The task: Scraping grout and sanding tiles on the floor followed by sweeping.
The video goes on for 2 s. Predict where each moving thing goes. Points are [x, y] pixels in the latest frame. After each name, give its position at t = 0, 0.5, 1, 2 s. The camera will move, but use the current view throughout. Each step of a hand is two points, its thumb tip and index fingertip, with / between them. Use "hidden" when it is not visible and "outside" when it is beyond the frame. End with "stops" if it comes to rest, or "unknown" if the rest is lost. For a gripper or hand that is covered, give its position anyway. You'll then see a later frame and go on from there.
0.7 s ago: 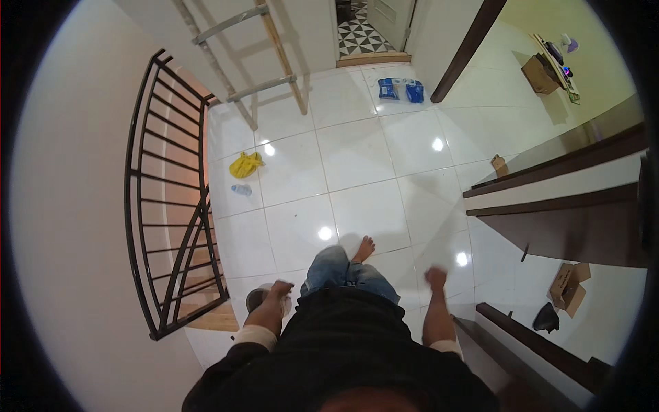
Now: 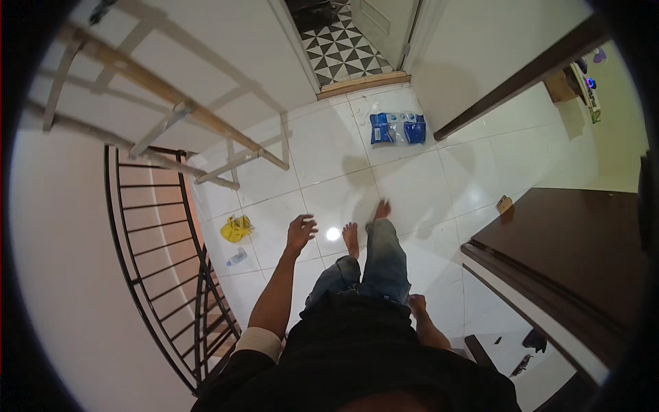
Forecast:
left hand: [314, 222]/[313, 216] [377, 182]/[375, 182] [378, 177]/[376, 183] [326, 188]/[327, 190]
right hand: [407, 297]/[406, 298] [403, 186]/[403, 186] [401, 181]/[401, 177] [351, 171]/[353, 166]

